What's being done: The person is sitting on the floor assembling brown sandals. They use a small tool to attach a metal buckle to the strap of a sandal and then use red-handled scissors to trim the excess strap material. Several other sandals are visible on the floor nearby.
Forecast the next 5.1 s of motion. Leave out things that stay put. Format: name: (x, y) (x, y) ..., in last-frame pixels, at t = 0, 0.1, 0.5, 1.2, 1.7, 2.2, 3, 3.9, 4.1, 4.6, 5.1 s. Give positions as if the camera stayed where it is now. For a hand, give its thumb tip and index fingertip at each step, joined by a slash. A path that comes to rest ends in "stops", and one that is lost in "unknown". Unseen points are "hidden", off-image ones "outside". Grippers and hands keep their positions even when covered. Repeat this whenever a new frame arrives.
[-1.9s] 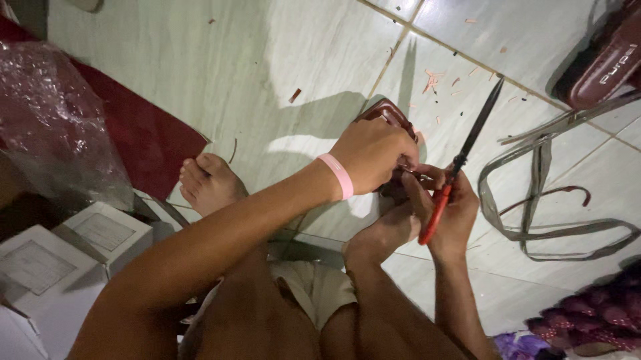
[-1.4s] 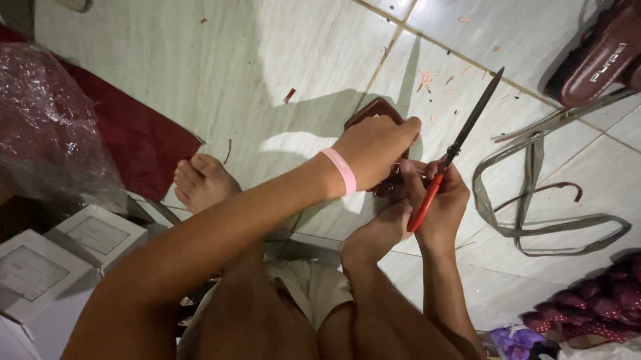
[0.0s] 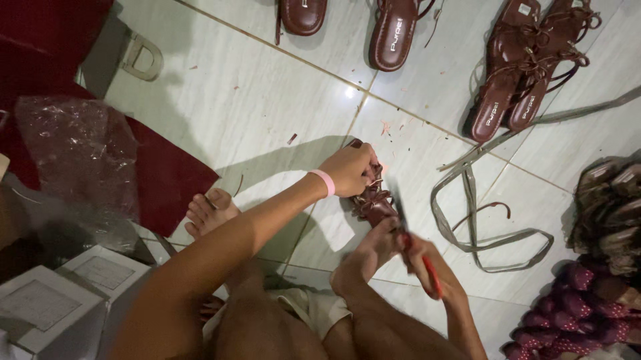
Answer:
red-handled scissors: (409, 240) (400, 240) (399, 237) (395, 238) (414, 251) (451, 203) (471, 187) stops
brown strappy sandal: (371, 192) (369, 194) (369, 193) (369, 195) (370, 193) (380, 193) (389, 193) (381, 191) stops
left hand: (367, 179)/(372, 163) (367, 180)/(372, 164) (367, 181)/(371, 164) (366, 182)/(370, 164) (370, 185)/(374, 170) (377, 177)/(375, 173) (376, 184)/(372, 175) (370, 185)/(368, 183) (373, 185)/(370, 182) stops
right hand: (414, 239)/(401, 254) (420, 249)/(404, 271) (424, 247)/(406, 272) (408, 238)/(405, 271) (413, 259)/(412, 271) (432, 210)/(439, 210) (403, 183)/(398, 164) (391, 181)/(388, 179) (394, 185)/(387, 177) stops

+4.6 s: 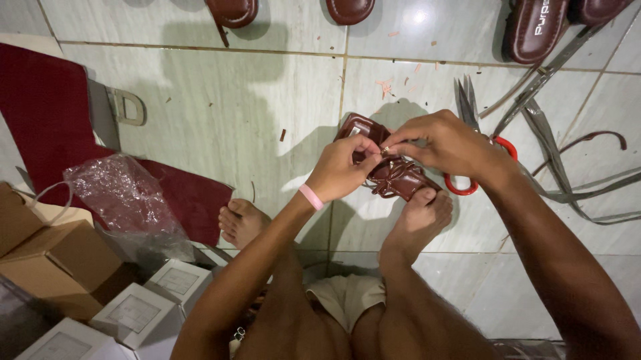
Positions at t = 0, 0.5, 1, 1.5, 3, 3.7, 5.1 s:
brown strappy sandal: (389, 165) (389, 163) (388, 161) (390, 162) (389, 159) (385, 150) outside
left hand: (379, 157)/(376, 152) (379, 156)/(377, 153) (375, 152)/(376, 148) (377, 154)/(377, 147) (353, 161)/(355, 141) (361, 150)/(362, 146) (264, 146)/(262, 144)
right hand: (394, 154)/(385, 144) (396, 154)/(387, 144) (396, 155)/(387, 144) (396, 156)/(386, 138) (420, 147)/(419, 125) (395, 185)/(404, 144) (314, 29)/outside

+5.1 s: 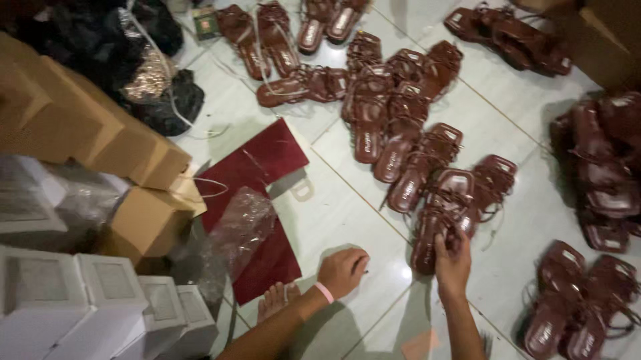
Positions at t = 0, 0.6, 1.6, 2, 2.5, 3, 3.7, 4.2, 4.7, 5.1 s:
brown strappy sandal: (302, 86) (302, 86) (278, 115) (333, 236) (336, 254) (352, 277) (339, 274) (339, 274) (352, 321) (361, 344)
white plastic string: (225, 70) hidden hidden (313, 97) (330, 146) (350, 185) (314, 175) (312, 138) stops
left hand: (366, 260)/(365, 257) (288, 156)/(274, 147) (297, 139)/(286, 111) (318, 270)/(301, 234) (322, 288)/(303, 251) (353, 279)/(383, 258) (319, 271)/(317, 255) (335, 291)/(345, 240) (345, 316)/(370, 302) (361, 352)/(384, 326)
right hand: (439, 236)/(454, 223) (408, 287)/(434, 280) (424, 285)/(449, 279) (421, 281)/(445, 274) (421, 280)/(439, 275) (365, 303)/(375, 289) (350, 318)/(359, 309) (392, 339)/(399, 334) outside outside

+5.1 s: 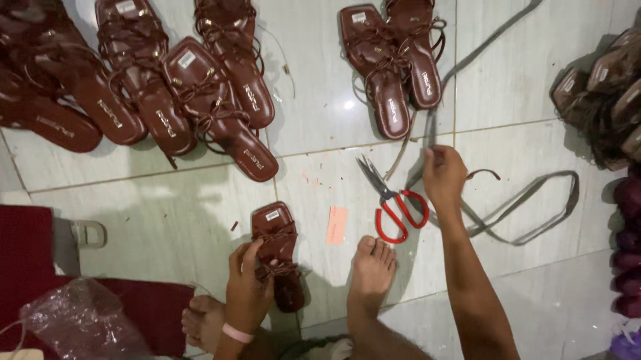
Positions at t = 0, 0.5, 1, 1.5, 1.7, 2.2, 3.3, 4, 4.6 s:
brown strappy sandal: (219, 110) (219, 110) (219, 110) (219, 110) (219, 110) (219, 110) (219, 110) (227, 93) (130, 113)
brown strappy sandal: (278, 256) (284, 270) stops
brown strappy sandal: (375, 70) (375, 70) (403, 36) outside outside stops
brown strappy sandal: (417, 45) (417, 45) (417, 45) (417, 45) (417, 45) (417, 45) (417, 45) (419, 12) (383, 27)
long grey plastic ribbon: (436, 160) (501, 155) (484, 131) stops
left hand: (271, 269)/(259, 238) (287, 291)/(274, 248) (263, 248)/(259, 217) (230, 230)/(229, 209) (235, 236)/(233, 220) (302, 178)/(302, 174) (376, 115)/(391, 109) (296, 128)/(256, 102) (165, 183)/(121, 154)
right hand: (429, 147)/(436, 147) (451, 128)/(477, 108) (402, 85)/(428, 56) (238, 38)/outside (198, 28)/outside (323, 51)/(323, 41) (437, 121)/(442, 118) (404, 65)/(452, 27) (382, 84)/(416, 44)

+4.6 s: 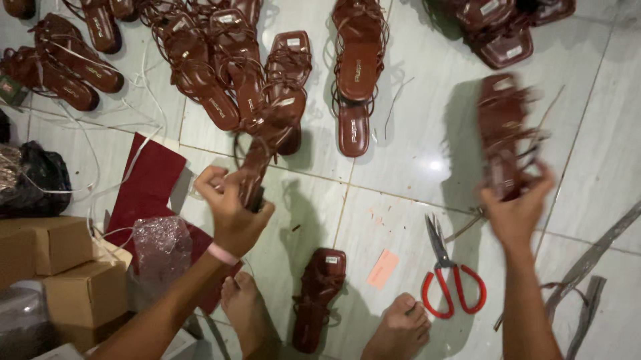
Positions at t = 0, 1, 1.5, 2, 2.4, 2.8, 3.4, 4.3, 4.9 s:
red-handled scissors: (445, 264) (445, 264) (445, 264) (445, 264) (445, 264) (445, 264) (446, 299) (375, 341) (369, 339)
brown strappy sandal: (266, 145) (194, 146) (203, 191) stops
brown strappy sandal: (319, 299) (319, 299) (313, 306) (313, 276) (307, 274) (308, 280) (309, 278) (317, 277) (319, 275)
brown strappy sandal: (506, 138) (373, 175) stops
left hand: (265, 204)/(248, 174) (241, 204)/(230, 189) (301, 314)/(317, 300) (304, 299)/(309, 283) (314, 300)/(307, 271) (294, 299)/(296, 279) (312, 297)/(313, 283) (320, 299)/(321, 288) (321, 302)/(321, 290)
right hand: (484, 188)/(537, 165) (495, 228)/(510, 218) (489, 252)/(503, 246) (503, 271)/(507, 264) (422, 273)/(425, 264) (359, 279)/(358, 272) (428, 319)/(453, 310) (375, 333)/(368, 347) (365, 359)/(378, 354)

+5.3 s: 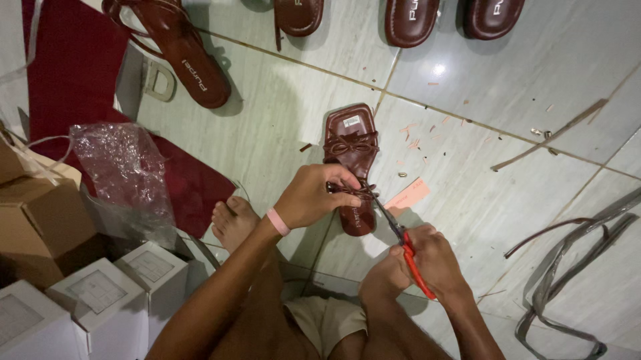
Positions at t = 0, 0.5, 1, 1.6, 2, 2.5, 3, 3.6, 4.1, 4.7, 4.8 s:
red-handled scissors: (404, 237) (492, 222) (501, 215) (493, 209) stops
right hand: (396, 248)/(407, 251) (476, 221)/(485, 238) (482, 227)/(499, 237) (428, 127)/(434, 118) (422, 123)/(424, 115) (385, 186)/(386, 178) (385, 191)/(383, 180) (389, 192)/(384, 188) (379, 192)/(381, 184) (381, 191)/(384, 181) (381, 190)/(386, 180)

